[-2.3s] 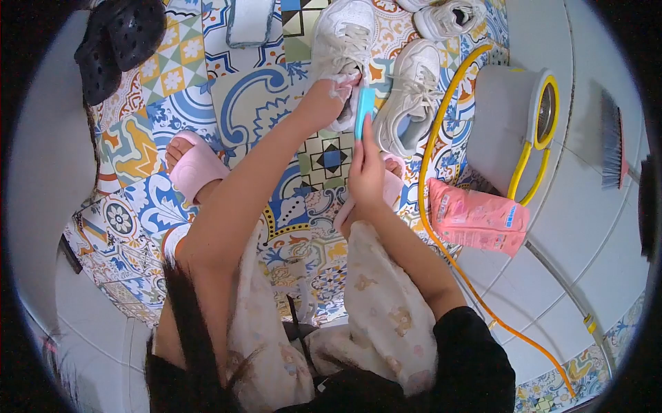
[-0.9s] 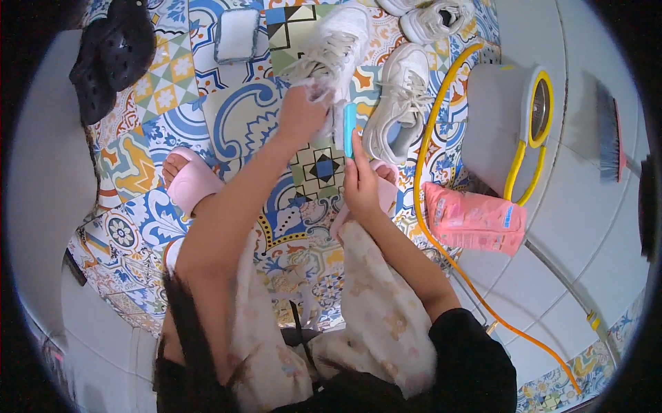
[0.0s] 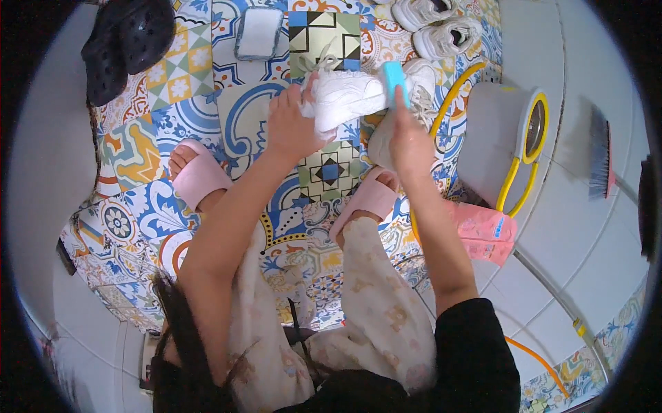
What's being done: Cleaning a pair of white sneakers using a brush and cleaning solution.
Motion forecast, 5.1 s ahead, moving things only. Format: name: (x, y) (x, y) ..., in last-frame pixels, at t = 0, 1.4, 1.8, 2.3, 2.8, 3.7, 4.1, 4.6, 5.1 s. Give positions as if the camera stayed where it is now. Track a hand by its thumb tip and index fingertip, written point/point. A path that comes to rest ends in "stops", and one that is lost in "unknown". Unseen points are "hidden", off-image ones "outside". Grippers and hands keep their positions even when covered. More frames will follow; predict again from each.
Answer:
white lace-up sneaker: (346, 96) (338, 88) (309, 87) (310, 87) (306, 83) (301, 92) stops
turquoise scrub brush: (395, 87) (432, 59) (387, 76) (340, 82) (357, 60) (334, 100) (330, 112) (332, 94) (329, 64)
left hand: (333, 130)/(317, 73) (307, 126)/(322, 110) (286, 117)/(278, 89) (318, 89)/(308, 72) (323, 89)/(312, 80) (310, 91)/(305, 75) (308, 92)/(302, 76) (308, 91)/(300, 76) (313, 90)/(307, 74)
right hand: (400, 127)/(400, 89) (402, 79)/(413, 79) (377, 96)/(389, 97) (344, 110)/(348, 85) (357, 89)/(366, 62) (341, 133)/(344, 104) (335, 145)/(337, 114) (336, 124)/(340, 95) (336, 96)/(336, 65)

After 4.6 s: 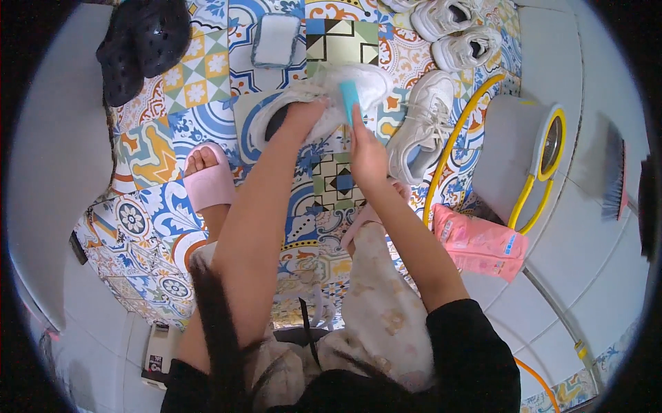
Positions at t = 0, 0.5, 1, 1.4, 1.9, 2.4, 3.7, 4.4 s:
white lace-up sneaker: (321, 100) (320, 99) (329, 86) (335, 87) (326, 92) (327, 97) (327, 100) (329, 93)
turquoise scrub brush: (351, 104) (349, 74) (422, 84) (366, 90) (347, 121) (373, 77) (343, 127) (369, 106)
left hand: (327, 100)/(321, 84) (333, 100)/(327, 83) (355, 93)/(349, 80) (343, 91)/(348, 85) (330, 80)/(321, 80) (329, 86)/(330, 87) (324, 92)/(318, 94) (327, 82)/(316, 81)
right hand: (354, 135)/(359, 106) (355, 107)/(356, 76) (414, 109)/(424, 90) (366, 120)/(372, 92) (353, 157)/(356, 126) (371, 103)/(377, 79) (352, 169)/(347, 130) (375, 137)/(376, 102)

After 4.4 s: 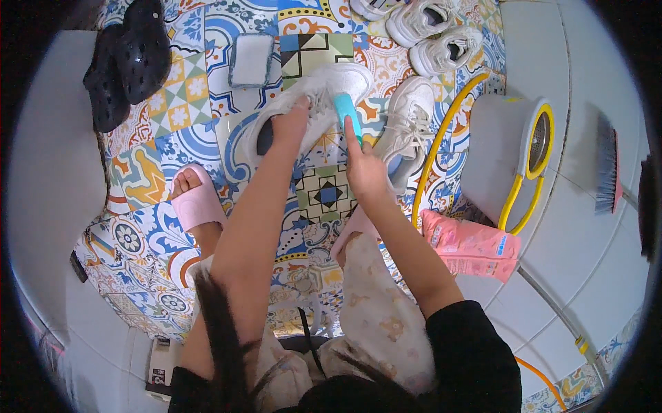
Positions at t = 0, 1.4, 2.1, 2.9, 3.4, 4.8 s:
white lace-up sneaker: (308, 106) (311, 101) (306, 103) (302, 99) (301, 93) (301, 93)
turquoise scrub brush: (348, 117) (378, 63) (344, 122) (346, 101) (350, 59) (340, 61)
left hand: (305, 96)/(295, 95) (303, 94)/(291, 95) (295, 94)/(289, 94) (286, 94)/(286, 95) (292, 98)/(287, 99) (297, 92)/(294, 93)
right hand: (356, 148)/(354, 113) (375, 94)/(386, 66) (338, 143)/(347, 123) (335, 120)/(352, 101) (339, 94)/(355, 67) (345, 99)/(345, 65)

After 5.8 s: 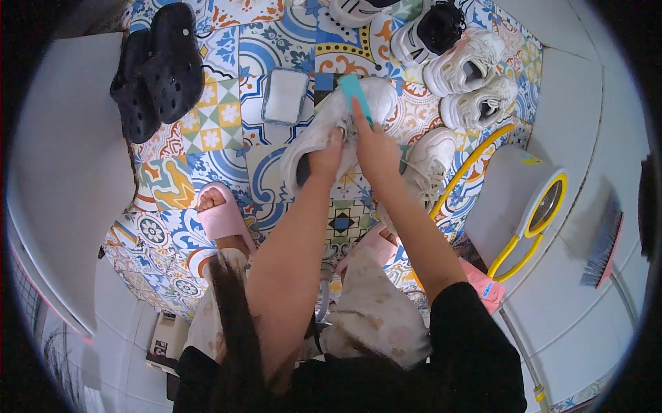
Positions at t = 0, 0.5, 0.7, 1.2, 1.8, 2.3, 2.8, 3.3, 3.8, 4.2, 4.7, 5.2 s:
white lace-up sneaker: (334, 126) (335, 127) (328, 130) (330, 119) (327, 135) (322, 169) (326, 169) (337, 181) (345, 163) (348, 172) (351, 171) (356, 166)
turquoise scrub brush: (356, 99) (345, 92) (346, 127) (406, 87) (405, 161) (361, 183) (386, 160) (393, 158) (352, 162) (360, 175) (353, 186) (343, 197)
left hand: (337, 127)/(332, 124) (341, 128)/(329, 126) (333, 130)/(320, 124) (331, 117)/(323, 109) (350, 186)/(340, 164) (312, 172)/(305, 147) (310, 205)/(318, 187) (312, 193)/(315, 164) (321, 189)/(315, 158) (319, 190)/(323, 173) stops
right hand: (365, 136)/(357, 100) (361, 132)/(347, 96) (359, 162)/(346, 127) (394, 112)/(409, 90) (390, 181)/(396, 170) (344, 185)/(344, 182) (360, 172)/(372, 178) (392, 184)/(404, 169) (370, 203)/(356, 171) (385, 205)/(372, 175) (385, 212)/(371, 185) (380, 224)/(357, 198)

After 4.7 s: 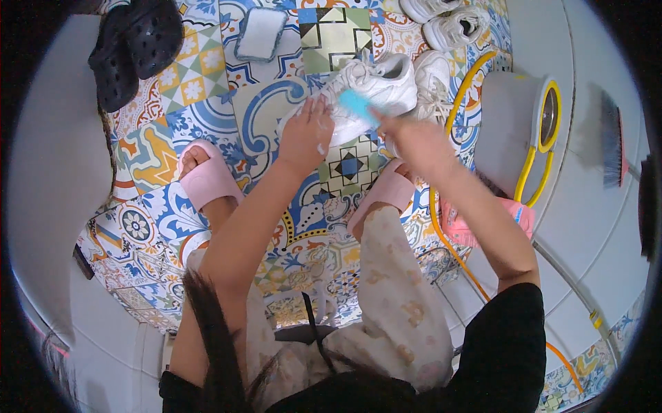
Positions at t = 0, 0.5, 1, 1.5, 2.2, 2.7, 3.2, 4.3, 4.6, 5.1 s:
white lace-up sneaker: (354, 101) (357, 97) (352, 94) (352, 115) (353, 125) (354, 125) (338, 100) (334, 87) stops
turquoise scrub brush: (361, 107) (353, 120) (404, 84) (396, 100) (375, 96) (383, 107) (407, 63) (391, 102) (390, 105) (380, 128)
left hand: (320, 128)/(325, 113) (319, 134)/(324, 114) (329, 137)/(321, 109) (364, 104)/(336, 73) (359, 108)/(342, 79) (362, 106)/(349, 78) (352, 67)/(346, 53) (334, 112)/(340, 97) (320, 78)/(317, 66) (291, 66)/(290, 50)
right hand: (403, 130)/(381, 102) (400, 143)/(369, 118) (411, 116)/(409, 87) (396, 135)/(402, 104) (386, 139)/(379, 99) (393, 152)/(389, 113) (410, 83)/(413, 64) (394, 131)/(398, 111) (389, 131)/(395, 112) (367, 138)/(363, 137)

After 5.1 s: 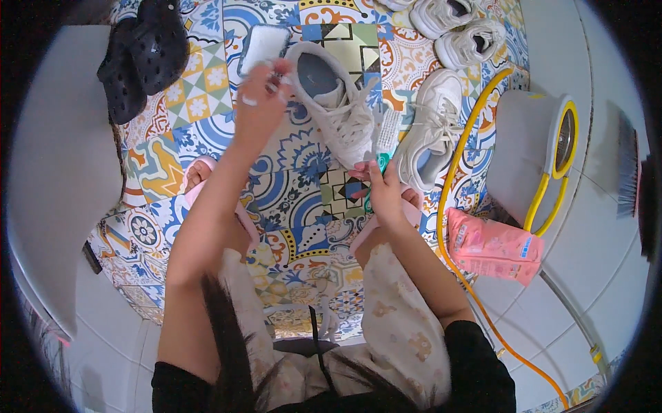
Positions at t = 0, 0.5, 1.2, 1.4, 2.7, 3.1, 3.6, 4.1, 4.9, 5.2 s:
white lace-up sneaker: (333, 105) (332, 90) (335, 77) stops
turquoise scrub brush: (385, 151) (389, 123) (415, 108) (384, 105) (367, 122) (371, 104) (367, 85) (395, 131) (403, 127) (402, 126)
white soap bar in clear dish: (265, 50) (255, 48) (299, 67) (319, 81) (323, 90) (329, 92) (332, 90) (321, 73) (227, 74) (227, 74)
left hand: (291, 86)/(290, 68) (268, 70)/(238, 45) (286, 96)/(272, 41) (314, 112)/(308, 53) (316, 121)/(319, 67) (322, 121)/(324, 65) (327, 123)/(327, 67) (311, 104)/(305, 50) (289, 89)/(300, 56) (328, 75)/(338, 51)
right hand: (371, 161)/(368, 159) (377, 140)/(374, 140) (411, 137)/(416, 119) (399, 149)/(402, 115) (395, 177)/(378, 130) (393, 159)/(381, 114) (390, 145)/(378, 99) (407, 168)/(410, 132) (407, 157)/(407, 133) (405, 157)/(406, 134)

